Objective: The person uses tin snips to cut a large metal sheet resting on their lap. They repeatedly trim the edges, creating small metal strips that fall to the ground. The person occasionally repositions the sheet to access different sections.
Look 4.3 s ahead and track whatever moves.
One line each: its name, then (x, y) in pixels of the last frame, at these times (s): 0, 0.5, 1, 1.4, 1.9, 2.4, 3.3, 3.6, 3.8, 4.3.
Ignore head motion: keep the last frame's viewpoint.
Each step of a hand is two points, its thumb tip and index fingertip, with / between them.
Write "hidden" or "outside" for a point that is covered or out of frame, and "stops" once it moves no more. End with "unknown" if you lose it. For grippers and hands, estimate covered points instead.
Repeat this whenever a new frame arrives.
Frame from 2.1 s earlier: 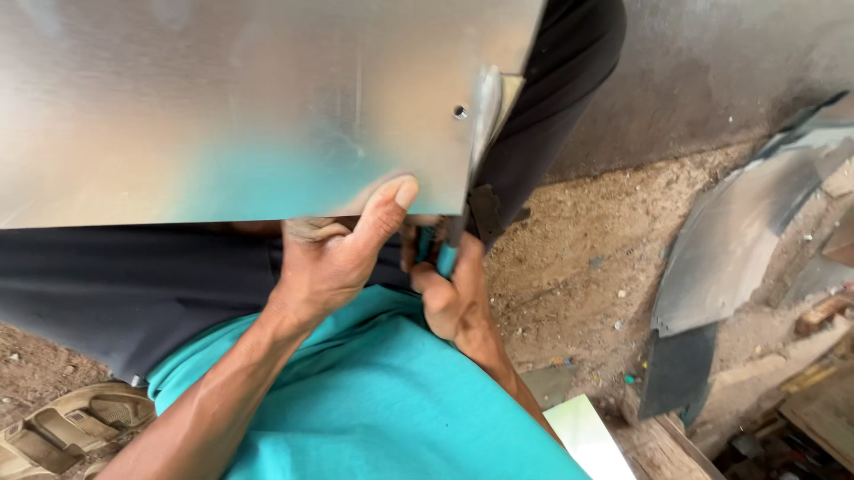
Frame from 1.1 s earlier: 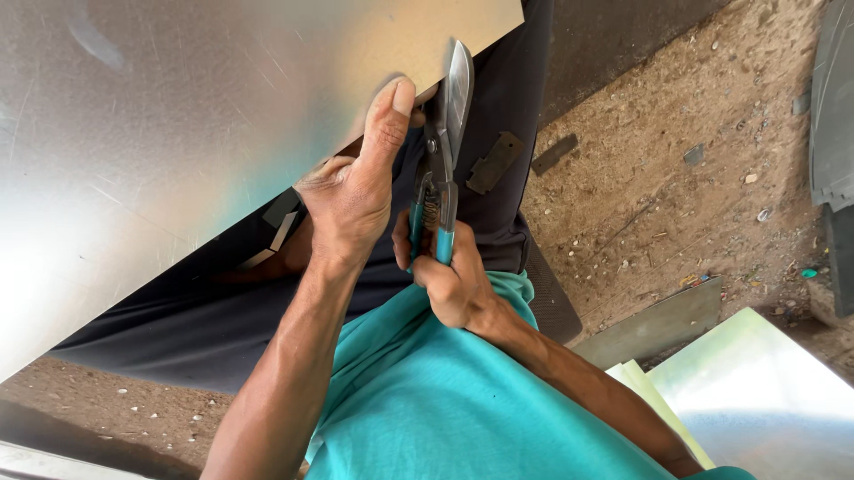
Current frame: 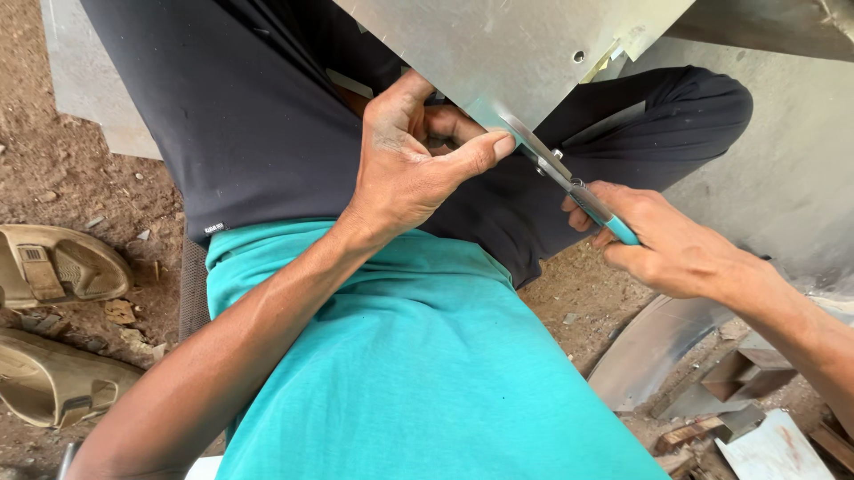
large shiny metal sheet: (500, 47) (504, 43) (422, 11) outside outside outside outside outside outside outside
teal-handled tin snips: (560, 173) (550, 166) (542, 213) (552, 199) (541, 212) (532, 209) (536, 176) (566, 205) (556, 200) (549, 185)
narrow metal strip: (483, 120) (486, 121) (460, 146) hidden hidden hidden hidden hidden hidden hidden
left hand: (502, 143)/(488, 95) (505, 142)/(495, 98) (428, 126)/(428, 101) (630, 124)/(629, 115) (596, 104)/(586, 100) (554, 102)/(555, 102) (592, 108)/(589, 90) (600, 85)/(597, 89) (588, 93)/(585, 92) (596, 92)/(591, 77)
right hand: (609, 249)/(575, 210) (591, 225)/(581, 218) (555, 290)/(532, 266) (510, 273)/(501, 241) (517, 288)/(501, 253) (531, 291)/(514, 259) (484, 253)/(477, 225) (559, 278)/(545, 250) (560, 283)/(545, 258) (516, 272)/(505, 227)

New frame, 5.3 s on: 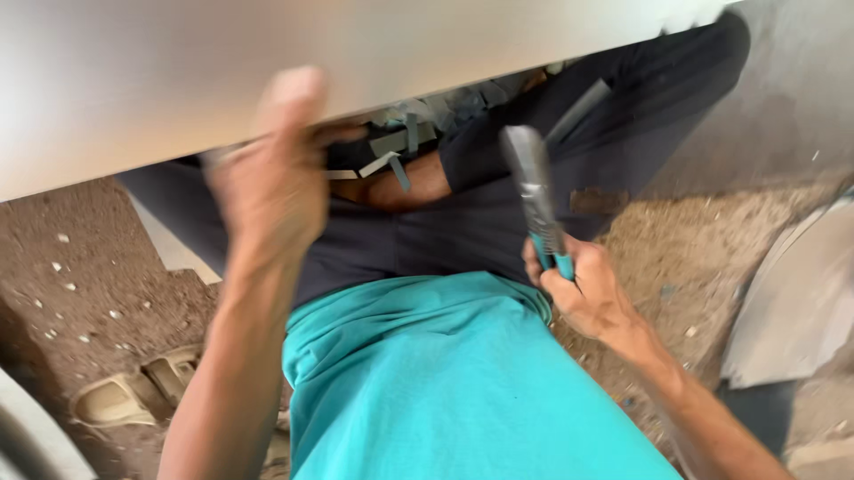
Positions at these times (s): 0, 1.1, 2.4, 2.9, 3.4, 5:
large shiny metal sheet: (294, 60) (238, 79) (146, 141) (102, 178) (90, 191) (242, 94)
teal-handled tin snips: (538, 207) (477, 160) (449, 157) (344, 166) (364, 168) (499, 272)
small dark notched metal gauge: (598, 201) (598, 201) (598, 201) hidden hidden (614, 168)
left hand: (295, 87)/(273, 58) (453, 76)/(448, 62) (144, 110)/(133, 80) (135, 217)/(155, 196) (160, 192)/(182, 179) (294, 208)/(281, 210)
right hand: (550, 276)/(531, 259) (451, 272)/(438, 241) (473, 226)/(455, 214) (400, 235)/(371, 212) (398, 245)/(378, 227) (621, 155)/(600, 143)

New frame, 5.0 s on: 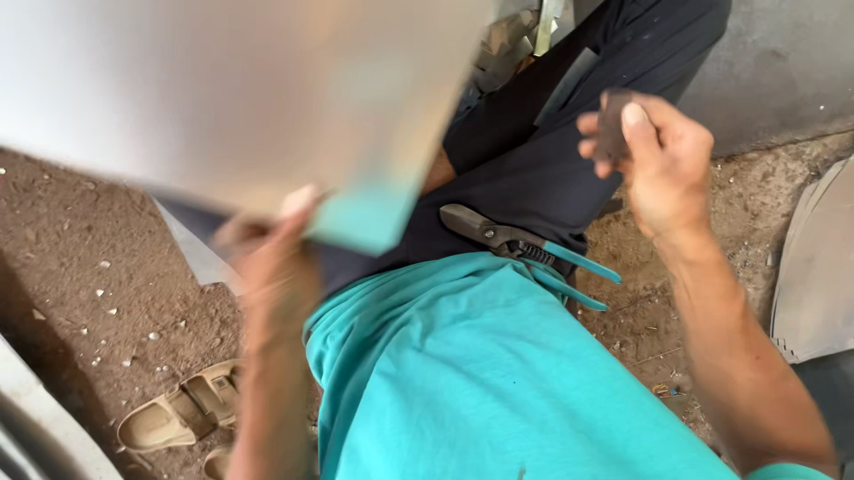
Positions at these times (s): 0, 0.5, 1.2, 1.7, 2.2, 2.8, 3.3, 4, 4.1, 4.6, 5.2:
large shiny metal sheet: (254, 93) (296, 46) (292, 33) (299, 49) (297, 57) (371, 30) (458, 17) (448, 25) (443, 33) (318, 24) (332, 41)
teal-handled tin snips: (514, 243) (514, 243) (514, 243) (514, 243) (514, 243) (496, 248) (591, 224) (569, 197) (575, 213) (474, 198) (440, 173)
small dark notched metal gauge: (612, 127) (550, 26) (591, 10) (585, 7) (560, 24) (549, 161) stops
left hand: (309, 197)/(297, 201) (435, 133)/(442, 141) (440, 134)/(446, 144) (450, 139)/(453, 141) (445, 134)/(450, 165) (413, 116)/(381, 81) (602, 90)/(591, 93) (595, 97)/(582, 96) (614, 91)/(595, 88) (204, 118)/(214, 126) (320, 172)/(331, 169)
right hand: (616, 107)/(594, 102) (559, 25)/(546, 3) (620, 31)/(609, 7) outside outside (551, 298)/(572, 265) (587, 309)/(549, 267) (560, 284)/(542, 277) (563, 296)/(546, 289) (535, 250)/(500, 226) (505, 221)/(480, 213)

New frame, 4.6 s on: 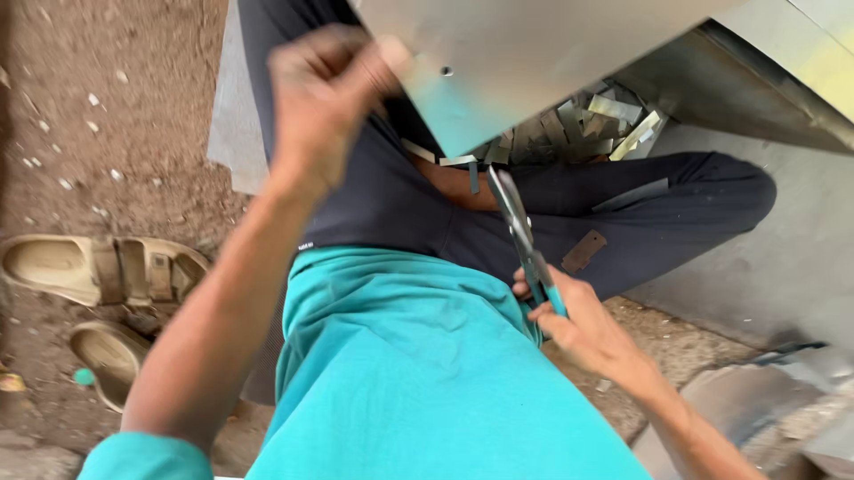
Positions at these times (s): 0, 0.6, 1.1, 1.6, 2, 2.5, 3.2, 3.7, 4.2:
large shiny metal sheet: (534, 47) (539, 68) (522, 62) (492, 47) (492, 47) outside (402, 50) (616, 116) (611, 117)
teal-handled tin snips: (524, 247) (524, 214) (508, 196) (495, 182) (600, 252) (512, 144) (511, 158) (565, 281) (559, 268)
wide metal strip: hidden (455, 139) (455, 137) (401, 122) hidden hidden hidden hidden hidden
left hand: (406, 51)/(399, 59) (457, 155)/(459, 157) (462, 172)/(462, 180) (418, 160)/(415, 139) (512, 146)/(489, 144) (349, 100)/(359, 63) (345, 62)/(347, 78) (664, 215)/(654, 214) (645, 213)/(638, 213)
right hand: (545, 315)/(522, 279) (544, 280)/(523, 261) (531, 267)/(522, 252) (532, 252)/(526, 248) (611, 300)/(592, 289) (560, 216)/(527, 185) (593, 209)/(589, 204) (530, 348)/(524, 300) (538, 314)/(526, 299)

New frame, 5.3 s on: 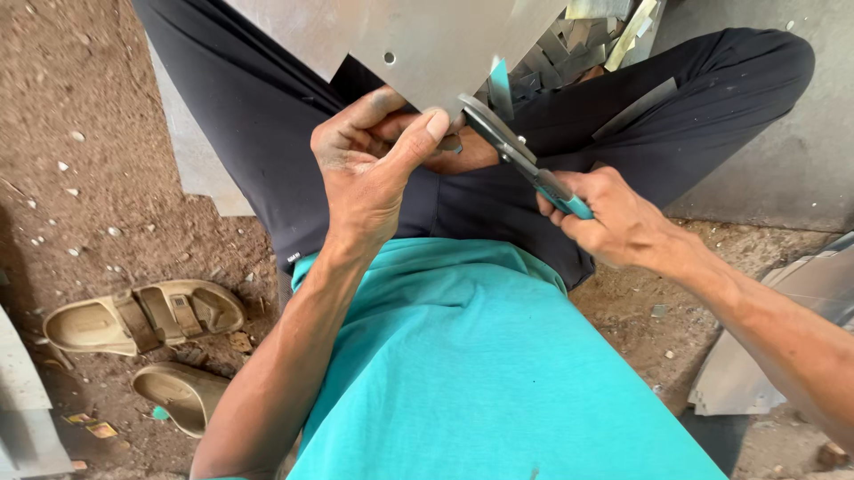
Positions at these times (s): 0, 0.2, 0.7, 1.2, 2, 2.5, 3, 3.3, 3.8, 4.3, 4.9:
large shiny metal sheet: (407, 40) (393, 6) outside outside outside outside outside outside outside outside outside
teal-handled tin snips: (524, 160) (531, 173) (542, 270) stops
small dark notched metal gauge: (590, 179) (590, 179) (590, 179) (590, 179) (590, 179) (590, 179) (590, 179) (588, 212) (721, 167) (742, 160) (777, 149)
narrow metal strip: (500, 88) (500, 88) (459, 111) hidden hidden hidden hidden hidden hidden hidden hidden
left hand: (436, 120)/(430, 109) (473, 100)/(454, 82) (437, 111)/(422, 60) (573, 268)/(596, 238) outside (519, 129)/(514, 154) (525, 88)/(516, 82) (677, 78)/(853, 47) (637, 90)/(748, 80) (680, 101)/(783, 77) (644, 109)/(743, 84)
right hand: (562, 222)/(550, 216) (571, 247)/(566, 238) (556, 231)/(561, 223) (671, 274)/(709, 275) (707, 218)/(700, 222) (721, 258)/(715, 255) (780, 182)/(766, 167) (612, 224)/(611, 201) (714, 196)/(730, 184) (844, 151)/(822, 140) (768, 163)/(786, 148)

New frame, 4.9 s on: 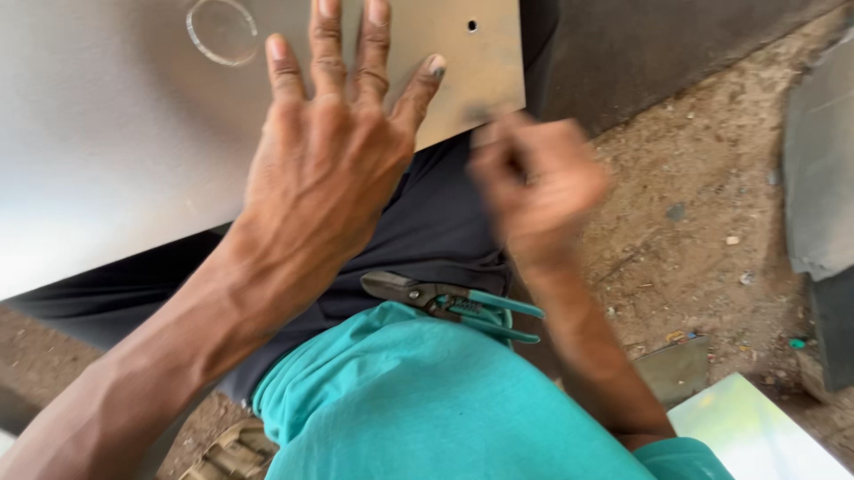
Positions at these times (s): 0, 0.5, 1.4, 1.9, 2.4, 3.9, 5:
large shiny metal sheet: (213, 120) (211, 117) (291, 131) (132, 268) (144, 267) (247, 161) (195, 134)
teal-handled tin snips: (440, 297) (440, 297) (469, 278) (353, 277) (310, 261) (435, 229) (495, 174)
small dark notched metal gauge: (480, 115) (475, 125) (466, 186) stops
left hand: (375, 139)/(433, 62) (376, 139)/(432, 61) (349, 168)/(369, 166) (221, 320)/(205, 301) (222, 318)/(224, 300) (369, 175)/(373, 165) (329, 170)/(337, 165)
right hand: (475, 138)/(487, 109) (466, 154)/(476, 151) (536, 301)/(532, 282) (451, 302)/(410, 271) (420, 275)/(401, 255) (434, 297)/(418, 280) (485, 271)/(460, 226)

